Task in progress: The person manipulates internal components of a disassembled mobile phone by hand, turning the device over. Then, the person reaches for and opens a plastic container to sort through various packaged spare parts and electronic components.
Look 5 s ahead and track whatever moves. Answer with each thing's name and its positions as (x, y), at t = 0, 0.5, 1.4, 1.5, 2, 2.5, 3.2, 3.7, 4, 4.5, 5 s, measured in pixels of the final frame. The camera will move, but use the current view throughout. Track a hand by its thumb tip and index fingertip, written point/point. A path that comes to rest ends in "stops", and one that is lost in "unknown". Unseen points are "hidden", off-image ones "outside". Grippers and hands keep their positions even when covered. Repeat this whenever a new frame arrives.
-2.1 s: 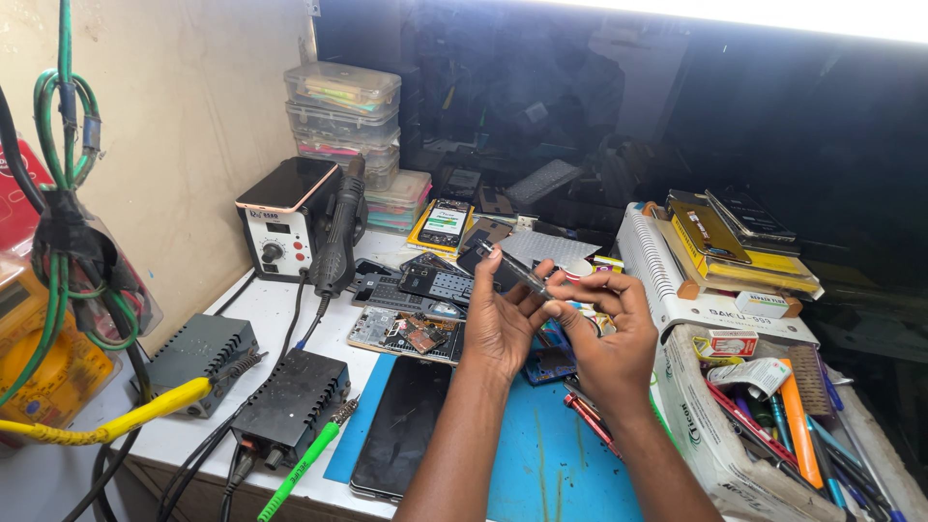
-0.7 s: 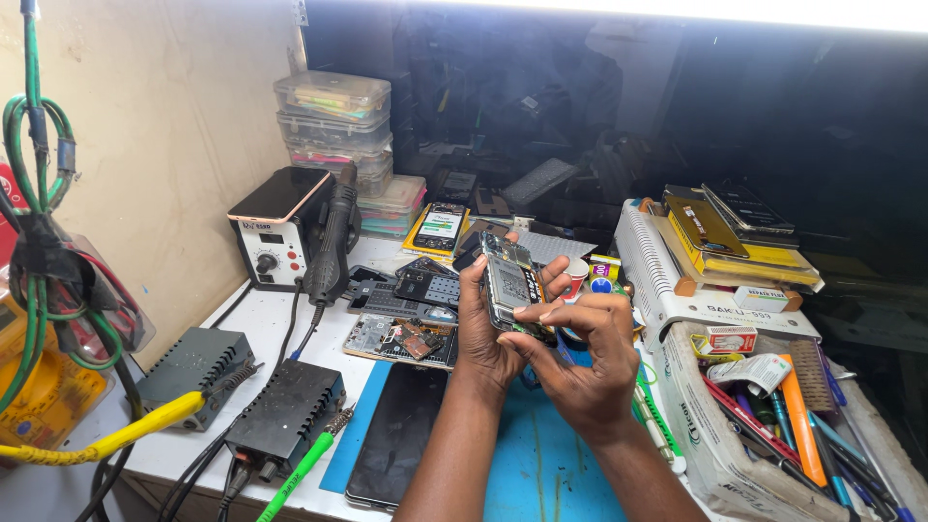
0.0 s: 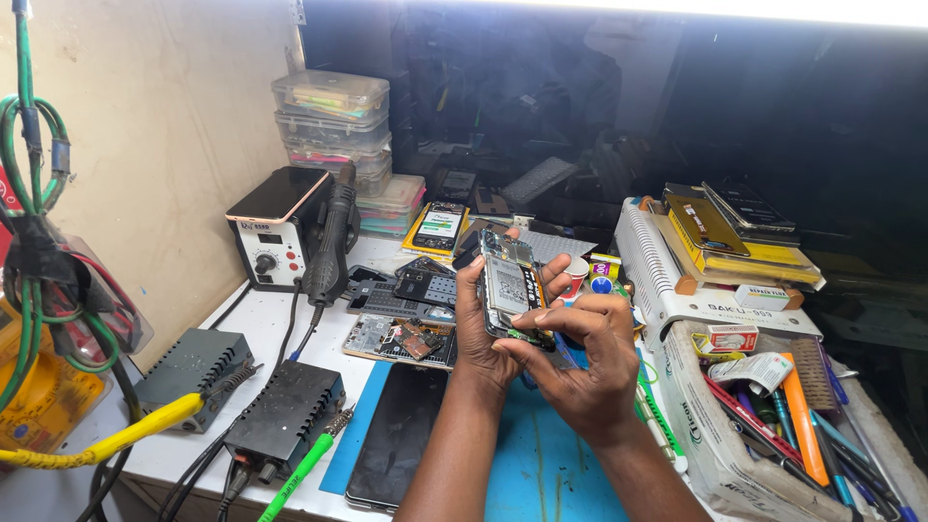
disassembled smartphone with exposed battery: (515, 290) (513, 290) (537, 279) (536, 280) (537, 284) (536, 286) (519, 289) stops
left hand: (475, 258)/(517, 230) (475, 257)/(517, 232) (497, 264)/(530, 266) (496, 262)/(529, 265) (502, 267)/(512, 263) (506, 269)/(510, 264) (485, 253)/(515, 245) (489, 252)/(526, 239) stops
right hand: (501, 346)/(542, 316) (498, 348)/(533, 320) (571, 283)/(602, 272) (574, 283)/(603, 273) (575, 288)/(601, 276) (574, 287)/(600, 276) (521, 326)/(557, 305) (506, 339)/(549, 312) (505, 341)/(555, 310) (506, 344)/(545, 310) (508, 341)/(535, 311)

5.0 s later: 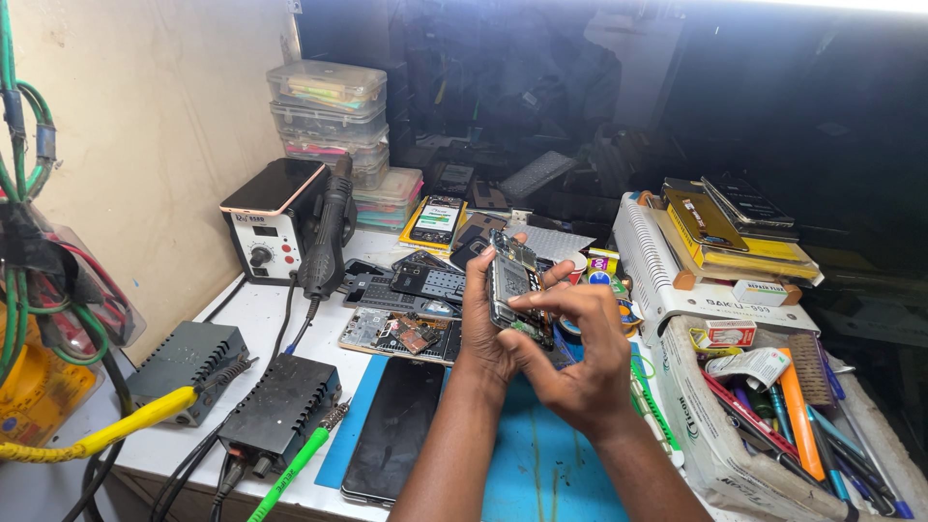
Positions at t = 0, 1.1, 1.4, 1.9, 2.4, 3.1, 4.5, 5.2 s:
disassembled smartphone with exposed battery: (518, 284) (537, 306) (539, 306) (539, 310) (500, 291) (528, 291) (516, 336) (530, 376)
left hand: (486, 251)/(526, 237) (502, 258)/(542, 285) (511, 261)/(545, 285) (499, 259)/(529, 274) (455, 260)/(496, 262) (500, 256)/(493, 238) (436, 267)/(457, 272) (451, 272)/(466, 289)
right hand: (506, 336)/(533, 306) (543, 308)/(540, 303) (550, 304)/(547, 305) (551, 312)/(545, 309) (603, 319)/(606, 318) (560, 296)/(550, 292) (511, 367)/(561, 319) (512, 360)/(563, 328)

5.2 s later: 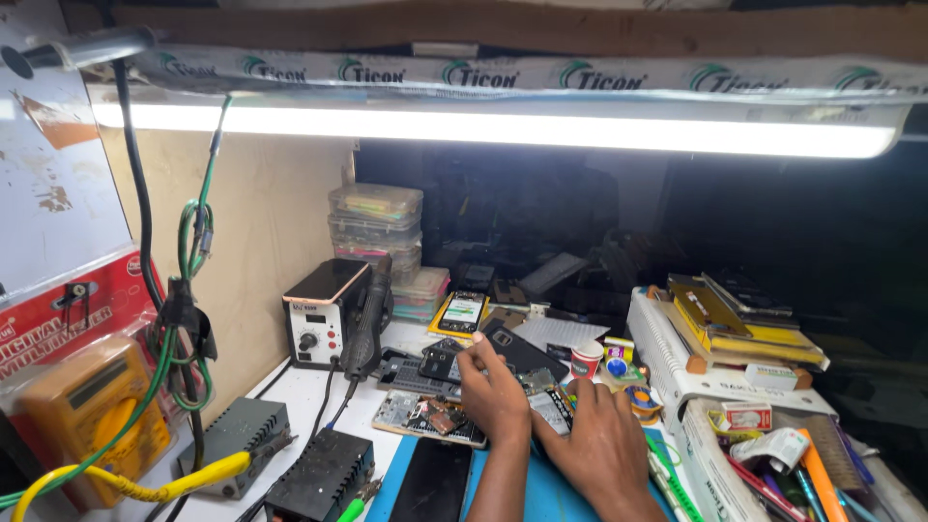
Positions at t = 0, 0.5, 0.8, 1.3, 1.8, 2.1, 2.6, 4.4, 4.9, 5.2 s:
clear plastic box of packaged spare parts: (377, 251) (377, 251) (377, 251) (377, 251) (377, 251) (377, 251) (377, 251) (402, 266) (391, 229) (409, 217)
clear plastic box with yellow and green contents: (376, 203) (376, 203) (376, 203) (376, 203) (376, 203) (376, 203) (376, 203) (376, 203) (357, 186) (361, 193)
clear plastic box with grey contents: (376, 229) (376, 229) (376, 229) (376, 229) (376, 229) (376, 229) (376, 229) (376, 229) (356, 209) (371, 213)
left hand: (479, 335)/(491, 352) (503, 327)/(505, 340) (544, 336)/(538, 349) (560, 339)/(555, 361) (556, 302)/(526, 294) (409, 295)/(402, 275) (387, 314)/(388, 305) unknown
right hand: (534, 416)/(580, 387) (587, 375)/(601, 376) (591, 377)/(604, 378) (582, 375)/(591, 375) (585, 366)/(594, 365) (577, 367)/(584, 363) (580, 366)/(586, 362) (424, 278)/(463, 250) (416, 249)/(421, 214) (429, 231)/(434, 206)

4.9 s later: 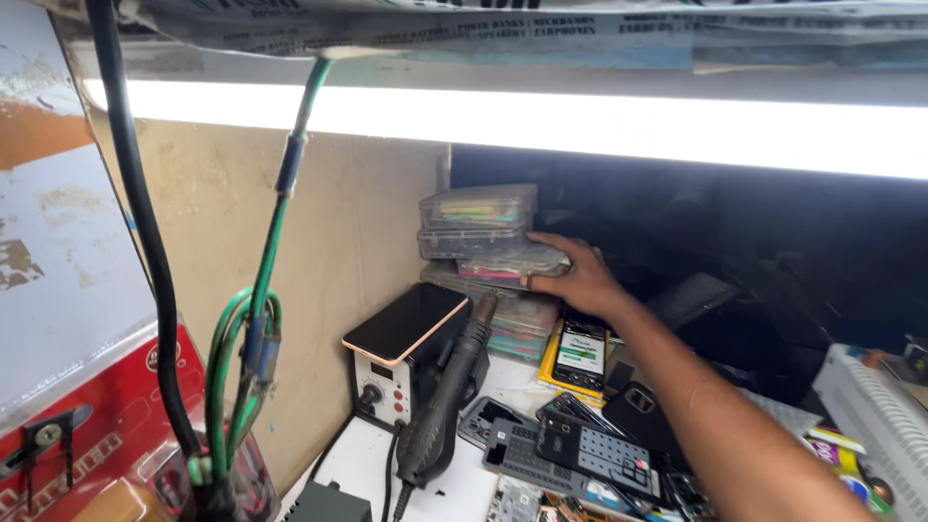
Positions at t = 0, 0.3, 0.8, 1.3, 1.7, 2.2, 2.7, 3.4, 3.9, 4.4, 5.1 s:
clear plastic box of packaged spare parts: (510, 265) (542, 254) (593, 277) hidden hidden outside outside hidden hidden hidden hidden
clear plastic box with yellow and green contents: (478, 207) (476, 213) (483, 229) stops
clear plastic box with grey contents: (473, 241) (488, 242) (503, 267) stops
right hand: (528, 285)/(535, 237) (551, 265)/(556, 228) (593, 292)/(600, 245) outside outside outside outside outside outside outside outside

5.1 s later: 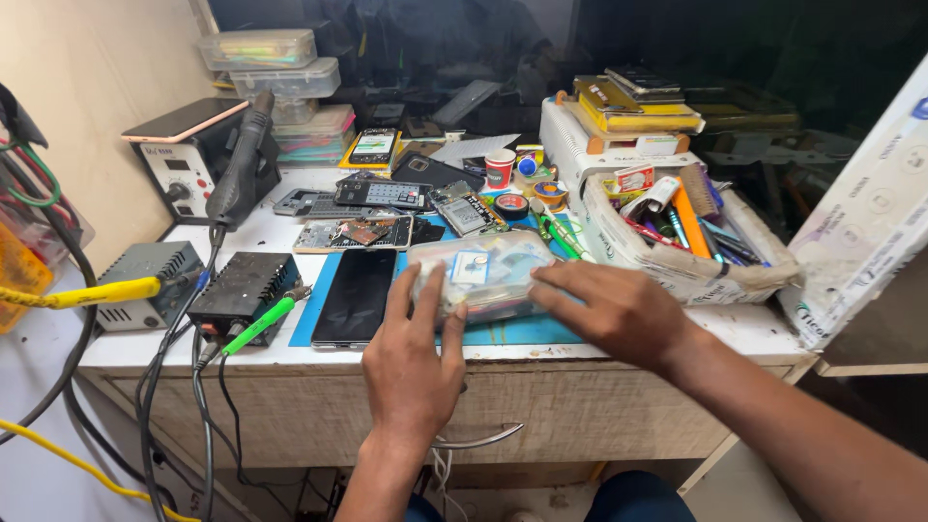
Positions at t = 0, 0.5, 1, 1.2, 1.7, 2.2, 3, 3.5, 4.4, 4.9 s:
bunch of packaged spare parts: (477, 273) (478, 273) (457, 275) (467, 260) (462, 264) (457, 259) (454, 257) (455, 251) (450, 255) (445, 240)
left hand: (461, 310)/(433, 264) (464, 304)/(395, 253) (460, 309)/(401, 264) (457, 310)/(398, 266) (453, 307)/(402, 258) (452, 304)/(397, 259) (449, 301)/(400, 264) (431, 294)/(408, 268) (435, 305)/(397, 258) (426, 290)/(395, 239)
right hand: (551, 302)/(541, 284) (508, 189)/(502, 155) (484, 281)/(456, 255) (474, 237)/(460, 216) (482, 271)/(464, 242) (491, 288)/(463, 242) (489, 254)/(470, 242) (492, 306)/(456, 255) (487, 290)/(453, 254) (484, 273)/(473, 245)

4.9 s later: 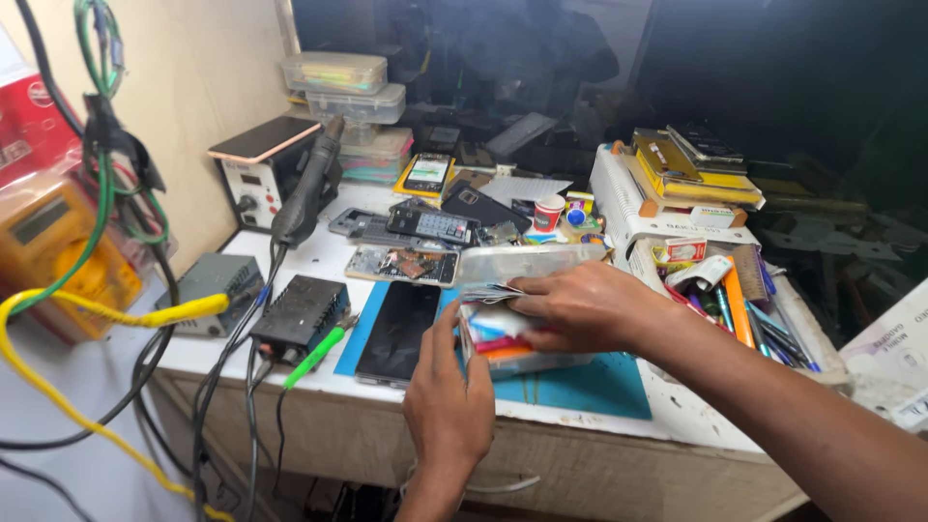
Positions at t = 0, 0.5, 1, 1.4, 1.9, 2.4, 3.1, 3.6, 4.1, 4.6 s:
clear plastic box of packaged spare parts: (529, 334) (532, 324) (536, 315) (526, 313) stops
bunch of packaged spare parts: (497, 307) (499, 289) (501, 276) (505, 275) (513, 267) (511, 268) (512, 266) (515, 268) (520, 268) (530, 274)
left hand: (474, 351)/(450, 299) (479, 340)/(456, 304) (480, 331)/(468, 296) (505, 323)/(498, 298) (493, 280)/(490, 250) (498, 273)/(497, 245) (488, 278)/(492, 253) (491, 277)/(493, 250) (503, 303)/(505, 234) (504, 298)/(510, 259)
right hand: (529, 339)/(520, 310) (546, 321)/(509, 292) (535, 307)/(512, 278) (546, 325)/(513, 285) (552, 298)/(536, 277) (548, 296)/(527, 275) (568, 297)/(530, 293) (567, 314)/(541, 304) (552, 292)/(561, 264) (554, 292)/(549, 249)

